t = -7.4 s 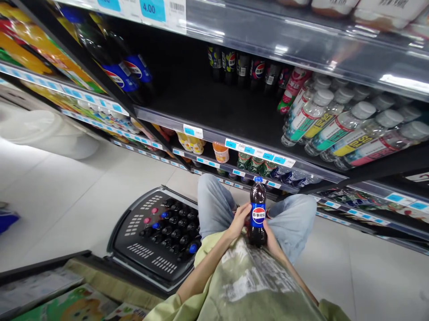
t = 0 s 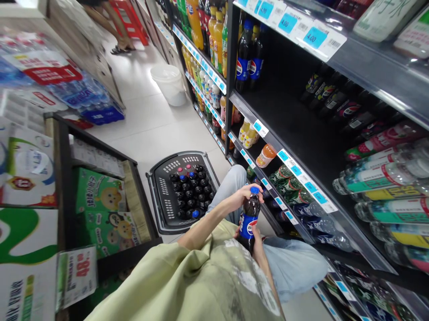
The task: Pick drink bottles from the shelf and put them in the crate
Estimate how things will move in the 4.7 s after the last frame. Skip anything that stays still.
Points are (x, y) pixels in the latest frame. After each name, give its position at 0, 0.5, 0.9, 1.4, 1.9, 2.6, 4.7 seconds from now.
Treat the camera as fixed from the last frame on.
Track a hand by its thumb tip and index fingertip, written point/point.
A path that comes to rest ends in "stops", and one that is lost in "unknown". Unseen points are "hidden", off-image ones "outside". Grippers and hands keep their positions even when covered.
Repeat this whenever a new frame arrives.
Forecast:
Pepsi bottle with blue cap and label: (250, 222) (251, 222) (251, 222) (247, 220) (233, 215) (170, 190) hidden
left hand: (251, 200)/(263, 193) (256, 202)/(263, 193) (260, 204)/(260, 192) (259, 192)/(254, 191) (238, 188)/(232, 188) (173, 184)/(167, 185) unknown

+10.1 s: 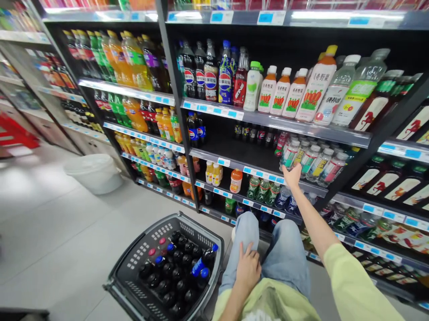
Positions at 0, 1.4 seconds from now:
clear bottle with teal label and white cap: (290, 156) (262, 185)
left hand: (258, 262)/(261, 260) (265, 247)/(260, 226)
right hand: (284, 166)/(295, 162) (252, 197)/(256, 196)

